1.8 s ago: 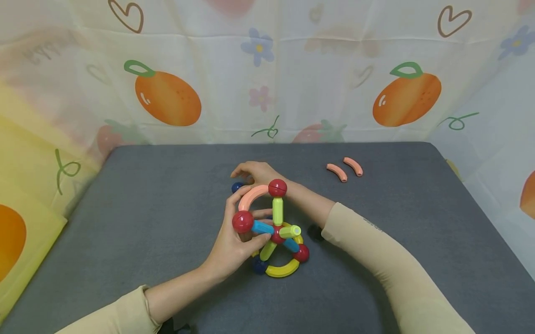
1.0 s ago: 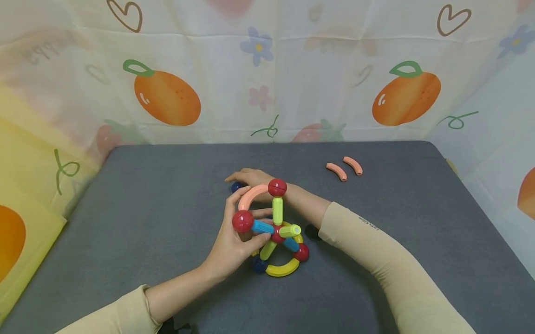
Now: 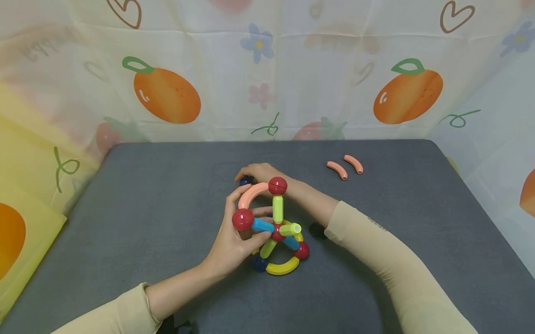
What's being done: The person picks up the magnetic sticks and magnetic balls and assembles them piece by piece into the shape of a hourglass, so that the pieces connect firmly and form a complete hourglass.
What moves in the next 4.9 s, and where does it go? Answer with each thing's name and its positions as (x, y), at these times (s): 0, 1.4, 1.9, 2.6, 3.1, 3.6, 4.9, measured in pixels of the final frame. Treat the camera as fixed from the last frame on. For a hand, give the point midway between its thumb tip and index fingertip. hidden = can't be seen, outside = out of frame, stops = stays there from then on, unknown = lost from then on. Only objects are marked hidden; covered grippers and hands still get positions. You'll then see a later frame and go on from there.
dark blue magnetic ball: (247, 182) (305, 173) (315, 196) (305, 229) stops
right hand: (235, 187) (295, 173) (308, 200) (298, 234) (300, 232) (311, 201) (331, 158)

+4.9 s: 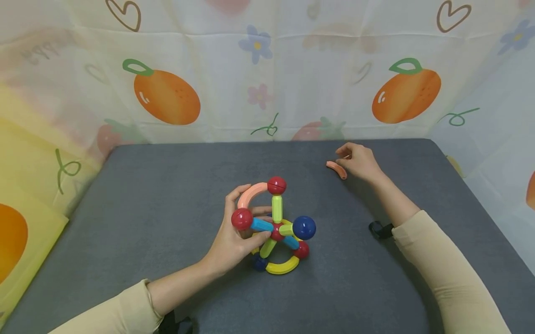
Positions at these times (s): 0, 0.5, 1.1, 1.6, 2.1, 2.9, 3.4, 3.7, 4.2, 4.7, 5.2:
pink curved magnetic stick: (338, 169) (338, 169) (337, 168) (333, 166) (326, 183) (313, 199) (310, 191) (300, 189) (298, 191) (300, 191) (302, 192)
right hand: (330, 157) (328, 161) (326, 165) (323, 163) (318, 183) (304, 195) (298, 188) (291, 188) (289, 188) stops

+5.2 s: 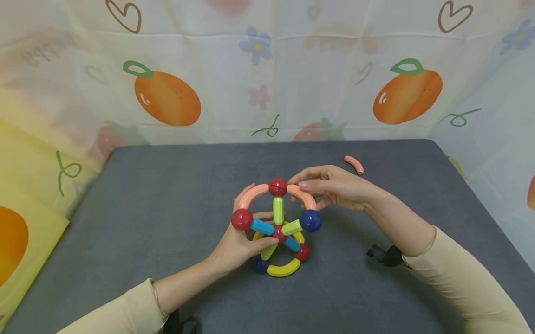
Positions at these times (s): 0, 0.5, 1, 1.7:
dark blue magnetic ball: (311, 221) (307, 206) (306, 193) (306, 194)
pink curved magnetic stick: (303, 195) (292, 184) (287, 178) (287, 178)
left hand: (262, 211) (261, 207) (260, 205) (252, 206)
right hand: (290, 186) (306, 170) (320, 160) (342, 154)

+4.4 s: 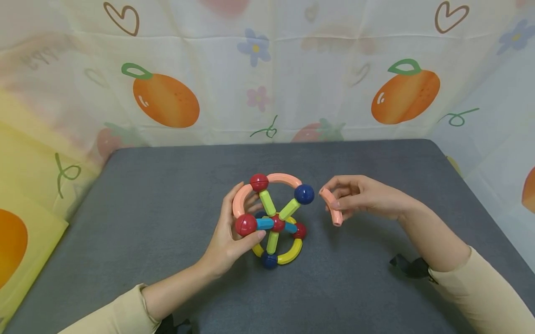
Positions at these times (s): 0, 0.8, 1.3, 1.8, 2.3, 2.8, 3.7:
pink curved magnetic stick: (333, 205) (323, 218) (317, 225) (310, 225) (296, 224) (288, 230) (291, 232)
left hand: (250, 206) (239, 198) (239, 199) (241, 201) (244, 206) (245, 206) (250, 203)
right hand: (322, 200) (311, 203) (306, 209) (299, 206) (291, 205) (289, 207) (293, 201)

